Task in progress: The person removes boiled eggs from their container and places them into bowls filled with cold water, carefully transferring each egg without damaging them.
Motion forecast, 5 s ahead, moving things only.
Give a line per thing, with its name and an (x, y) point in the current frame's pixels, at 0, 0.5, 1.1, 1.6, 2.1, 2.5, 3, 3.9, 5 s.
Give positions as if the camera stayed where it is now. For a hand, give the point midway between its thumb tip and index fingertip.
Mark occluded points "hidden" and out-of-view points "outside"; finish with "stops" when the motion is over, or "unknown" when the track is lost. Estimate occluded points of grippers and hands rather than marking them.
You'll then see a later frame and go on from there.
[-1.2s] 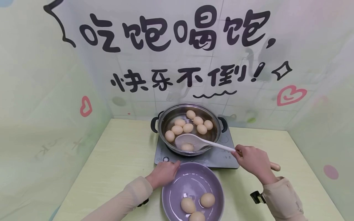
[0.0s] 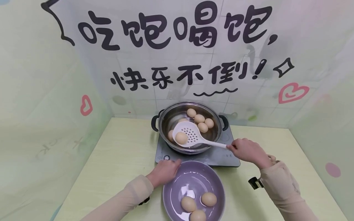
white slotted spoon: (209, 142) (214, 144) (225, 162) (228, 178) (226, 181) (223, 179) (221, 173) (216, 140) (203, 137)
brown egg: (181, 138) (187, 135) (194, 155) (195, 172) (193, 183) (193, 188) (198, 198) stops
brown egg: (187, 133) (187, 133) (187, 133) (187, 133) (187, 133) (187, 133) (187, 133) hidden (177, 141)
right hand: (226, 151) (235, 153) (253, 173) (256, 190) (252, 192) (247, 188) (244, 181) (239, 155) (219, 148)

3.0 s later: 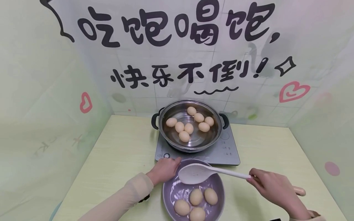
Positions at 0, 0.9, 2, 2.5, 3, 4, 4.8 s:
white slotted spoon: (221, 171) (217, 139) (203, 135) (205, 139) (208, 139) (210, 141) (220, 150)
brown egg: (184, 136) hidden (179, 140) (184, 144) (187, 143) (188, 140) (196, 149)
right hand: (244, 180) (240, 154) (220, 147) (223, 151) (227, 150) (229, 149) (243, 160)

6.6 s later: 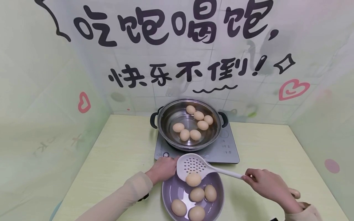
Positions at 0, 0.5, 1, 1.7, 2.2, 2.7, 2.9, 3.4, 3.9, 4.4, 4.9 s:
white slotted spoon: (218, 170) (217, 163) (224, 129) (222, 126) (221, 134) (215, 137) (213, 138) (211, 140) (209, 139) (216, 139) (222, 152)
brown egg: (194, 179) (173, 187) stops
brown egg: (195, 135) (195, 135) (195, 135) (195, 135) (197, 142) (192, 144) (189, 143) (186, 141) (183, 139) (190, 136) (194, 150)
brown egg: (185, 135) (185, 135) (185, 135) (185, 135) (181, 142) (173, 139) stops
right hand: (239, 180) (239, 172) (246, 145) (239, 137) (239, 142) (233, 145) (231, 145) (228, 146) (228, 147) (237, 150) (247, 165)

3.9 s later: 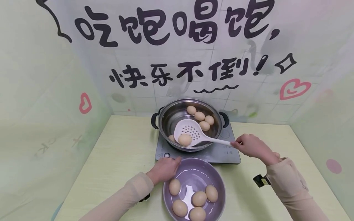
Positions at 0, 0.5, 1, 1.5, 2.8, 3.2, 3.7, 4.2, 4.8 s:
white slotted spoon: (211, 139) (218, 139) (224, 152) (224, 171) (220, 173) (220, 167) (220, 162) (217, 137) (203, 134)
brown egg: (185, 139) (191, 136) (195, 150) (194, 174) (194, 187) (187, 188) stops
right hand: (230, 147) (239, 150) (249, 165) (249, 183) (241, 181) (240, 177) (243, 172) (238, 153) (219, 148)

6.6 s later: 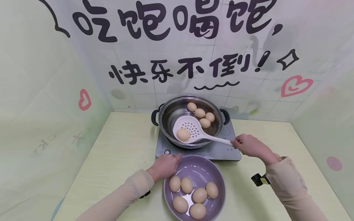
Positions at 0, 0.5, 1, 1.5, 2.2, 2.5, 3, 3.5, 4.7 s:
white slotted spoon: (210, 138) (218, 139) (228, 159) (230, 172) (228, 170) (229, 166) (225, 154) (213, 125) (203, 133)
brown egg: (183, 134) (191, 136) (199, 156) (202, 171) (201, 181) (198, 171) stops
brown egg: (184, 127) (184, 127) (184, 127) (184, 127) (184, 127) (184, 127) (184, 127) (184, 127) (181, 135)
right hand: (228, 145) (242, 151) (255, 174) (254, 186) (250, 183) (251, 180) (251, 169) (232, 141) (218, 144)

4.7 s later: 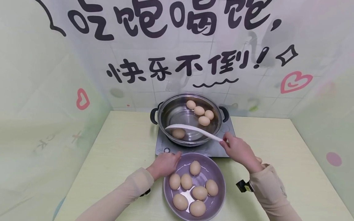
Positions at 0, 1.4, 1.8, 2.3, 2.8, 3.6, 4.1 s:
white slotted spoon: (202, 131) (205, 136) (208, 136) (216, 134) (228, 146) (229, 167) (227, 163)
brown egg: (178, 133) (183, 136) (185, 136) (192, 130) (203, 143) (204, 168) (202, 180)
right hand: (217, 142) (223, 147) (226, 147) (235, 147) (252, 161) (252, 180) (249, 176)

